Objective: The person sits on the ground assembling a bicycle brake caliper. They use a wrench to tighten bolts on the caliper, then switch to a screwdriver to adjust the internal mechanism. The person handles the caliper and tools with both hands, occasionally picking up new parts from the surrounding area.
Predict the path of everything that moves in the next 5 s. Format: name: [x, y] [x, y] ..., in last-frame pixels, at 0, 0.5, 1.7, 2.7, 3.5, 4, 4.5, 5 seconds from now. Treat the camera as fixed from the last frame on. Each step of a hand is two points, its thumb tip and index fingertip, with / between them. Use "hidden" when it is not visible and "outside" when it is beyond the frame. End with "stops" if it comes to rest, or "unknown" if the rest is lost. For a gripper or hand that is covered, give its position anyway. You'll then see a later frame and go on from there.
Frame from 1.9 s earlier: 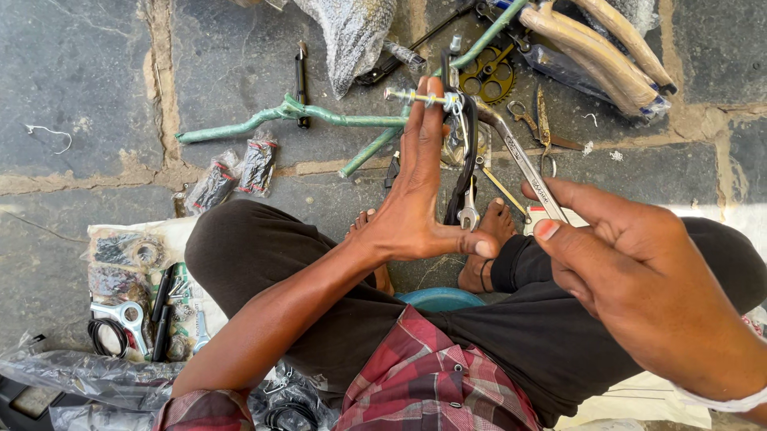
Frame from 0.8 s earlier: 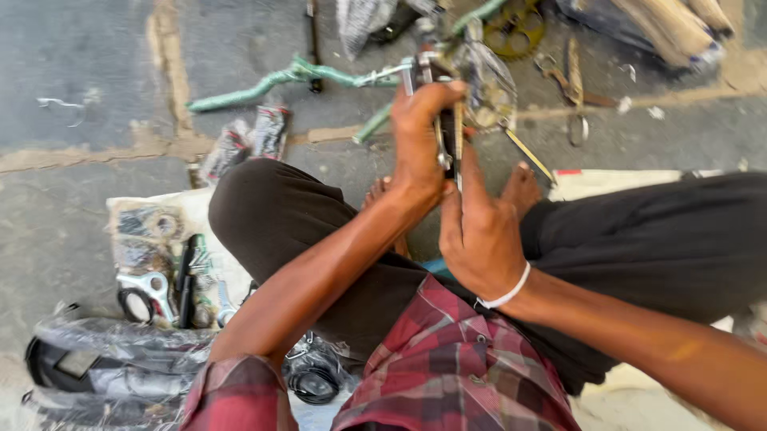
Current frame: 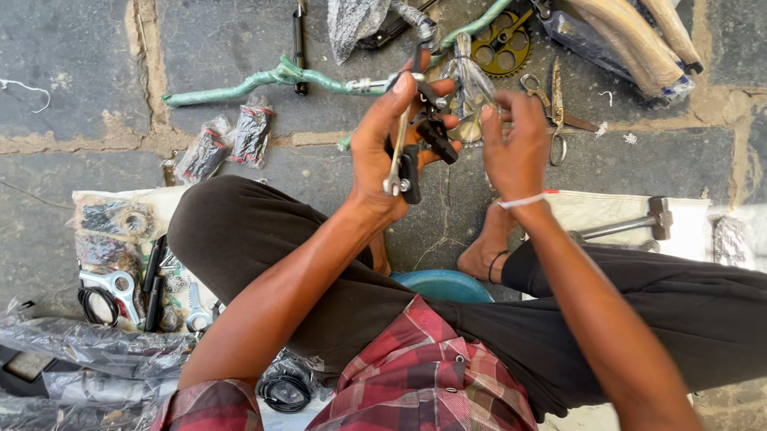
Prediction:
black bicycle brake caliper: [419, 126] [463, 99] [453, 117] [444, 107] [462, 104] [464, 108] [457, 114] [467, 144]
silver open-ended wrench: [484, 91] hidden [511, 80] [504, 126] [540, 80] [564, 93] [555, 77] [539, 82]
small silver wrench: [398, 150] [461, 153] hidden hidden hidden hidden hidden hidden
left hand: [394, 86]/[425, 59] [466, 78]/[465, 35] [478, 110]/[468, 63] [464, 117]/[477, 80] [487, 142]/[486, 68] [491, 146]/[476, 73] [478, 133]/[474, 90] [484, 165]/[463, 132]
right hand: [483, 110]/[494, 104] [472, 106]/[464, 123] [483, 84]/[479, 104] [502, 97]/[484, 97] [509, 81]/[505, 104] [526, 70]/[519, 70] [549, 91]/[548, 79] [524, 110]/[508, 108]

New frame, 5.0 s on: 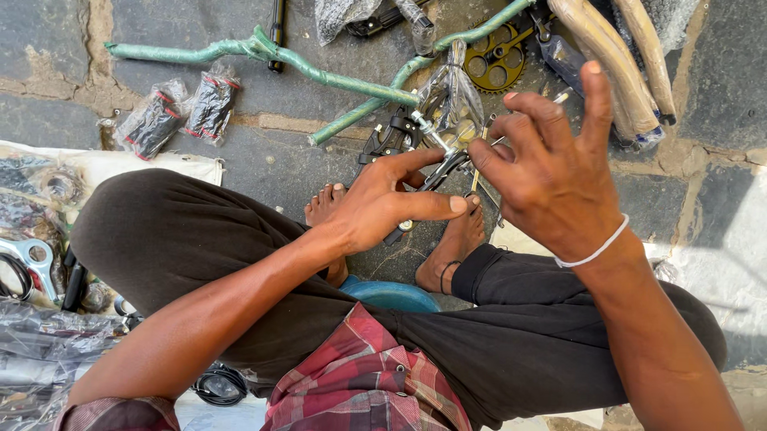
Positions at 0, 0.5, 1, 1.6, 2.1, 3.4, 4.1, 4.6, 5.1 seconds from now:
black bicycle brake caliper: [439, 174] [438, 171] [431, 169] [432, 171] [435, 154] [427, 149] [444, 152] [429, 133] [542, 144]
silver open-ended wrench: [521, 126] [530, 120] [497, 138] [491, 141] [485, 158] [485, 144] [485, 154] hidden hidden
left hand: [452, 206]/[438, 156] [445, 208]/[440, 150] [441, 203]/[443, 151] [439, 211]/[446, 157] [442, 191]/[451, 132] [438, 189]/[452, 122] [451, 208]/[463, 118] [437, 201]/[447, 90] [441, 177]/[451, 110]
right hand: [502, 151]/[486, 146] [529, 132]/[497, 133] [501, 140]/[486, 139] [485, 143]/[477, 145] [476, 164]/[507, 140] [488, 149]/[492, 148] [494, 147]/[475, 166] [530, 115]/[493, 148] [617, 141]/[579, 136]

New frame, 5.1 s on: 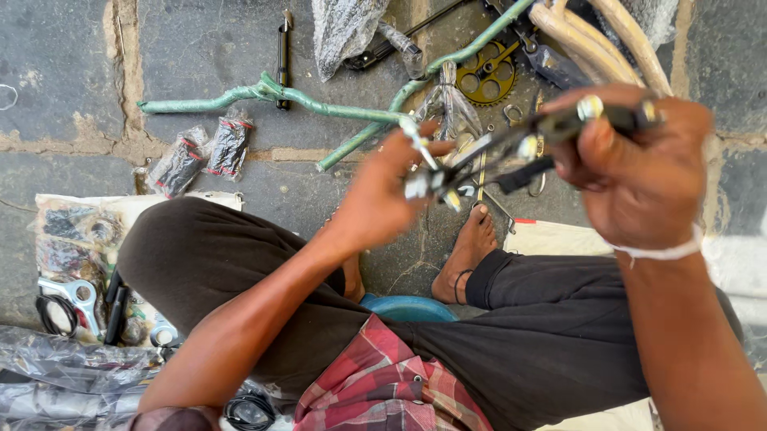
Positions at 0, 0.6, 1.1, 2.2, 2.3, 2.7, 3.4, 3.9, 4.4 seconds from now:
black bicycle brake caliper: [515, 144] [410, 175] [443, 183] [428, 218] [425, 218] [412, 218] [411, 203] [394, 325] [404, 356]
silver open-ended wrench: hidden [471, 162] [460, 198] [454, 211] [450, 210] [436, 208] [458, 156] [454, 255] [438, 348]
left hand: [435, 186]/[438, 124] [405, 139]/[433, 142] [432, 199]/[443, 172] [446, 228]/[432, 216] [444, 212]/[426, 226] [395, 161]/[427, 217] [378, 138]/[440, 143] [374, 269]/[416, 305] [388, 304]/[412, 327]
right hand: [579, 133]/[549, 133] [471, 174]/[458, 161] [452, 215]/[460, 220] [467, 219]/[454, 205] [469, 216]/[453, 198] [440, 219]/[432, 196] [450, 180]/[440, 163] [439, 284]/[440, 263] [418, 348]/[417, 337]

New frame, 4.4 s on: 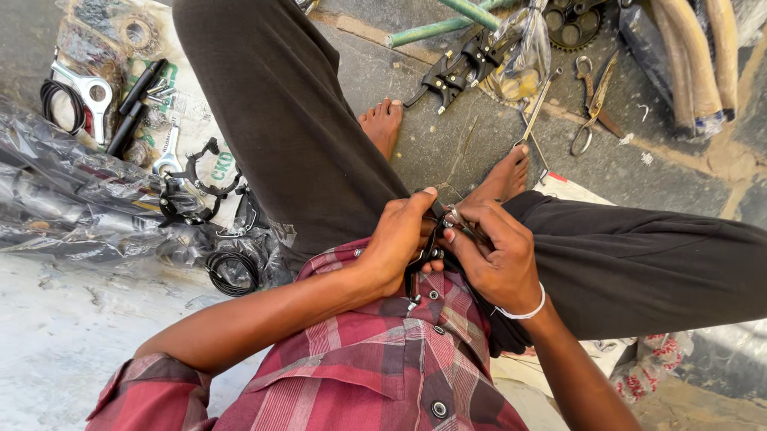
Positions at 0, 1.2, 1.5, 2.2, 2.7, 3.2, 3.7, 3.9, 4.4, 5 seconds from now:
silver open-ended wrench: [473, 233] [463, 231] [515, 203] [526, 181] [468, 199] [469, 245] [468, 217] [469, 217] [468, 246] [469, 226]
left hand: [429, 187]/[443, 221] [418, 191]/[448, 216] [414, 196]/[449, 216] [419, 197]/[453, 217] [423, 199]/[449, 228] [417, 196]/[451, 217] [418, 200]/[453, 219] [421, 202]/[455, 221] [418, 193]/[451, 218] [421, 199]/[450, 219]
right hand: [451, 231]/[457, 217] [444, 228]/[457, 219] [506, 210]/[501, 197] [508, 195]/[505, 185] [473, 228]/[446, 210] [470, 239]/[471, 226] [475, 222]/[470, 213] [479, 223]/[474, 216] [468, 240]/[467, 236] [466, 233]/[474, 219]

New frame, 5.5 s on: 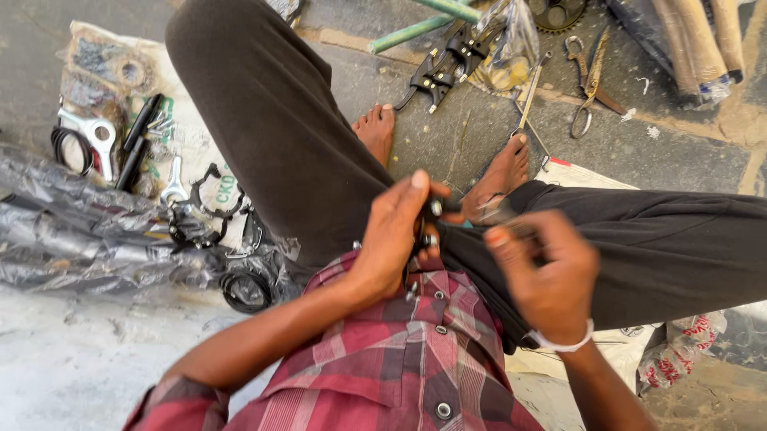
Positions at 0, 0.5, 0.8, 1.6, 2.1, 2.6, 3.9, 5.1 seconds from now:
black bicycle brake caliper: [425, 233] [401, 241] [421, 233] [422, 220] [434, 227] [435, 232] [435, 228] [435, 238]
silver open-ended wrench: [506, 218] [435, 259] [439, 265] [470, 242] [480, 175] [457, 220] [472, 219] [467, 202]
left hand: [414, 178]/[440, 195] [357, 188]/[363, 177] [401, 208]/[416, 200] [452, 210]/[457, 237] [440, 175]/[452, 202] [422, 174]/[447, 195] [433, 172]/[451, 215] [431, 181]/[452, 224]
right hand: [494, 228]/[503, 226] [415, 260]/[430, 274] [415, 261]/[419, 267] [471, 254]/[466, 244] [485, 208]/[486, 187] [460, 223]/[459, 213] [449, 223]/[464, 209] [490, 221]/[470, 201]

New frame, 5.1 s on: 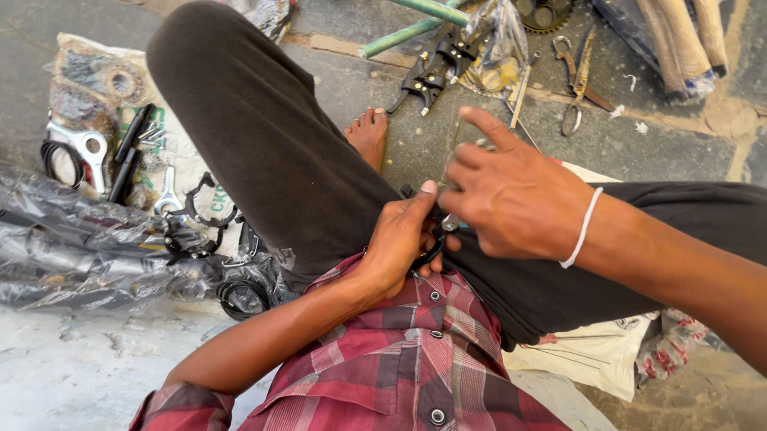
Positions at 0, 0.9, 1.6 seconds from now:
silver open-ended wrench: [461, 204] [478, 232] [468, 210]
right hand: [485, 221]/[465, 202] [479, 239]/[478, 232] [478, 222]/[478, 211]

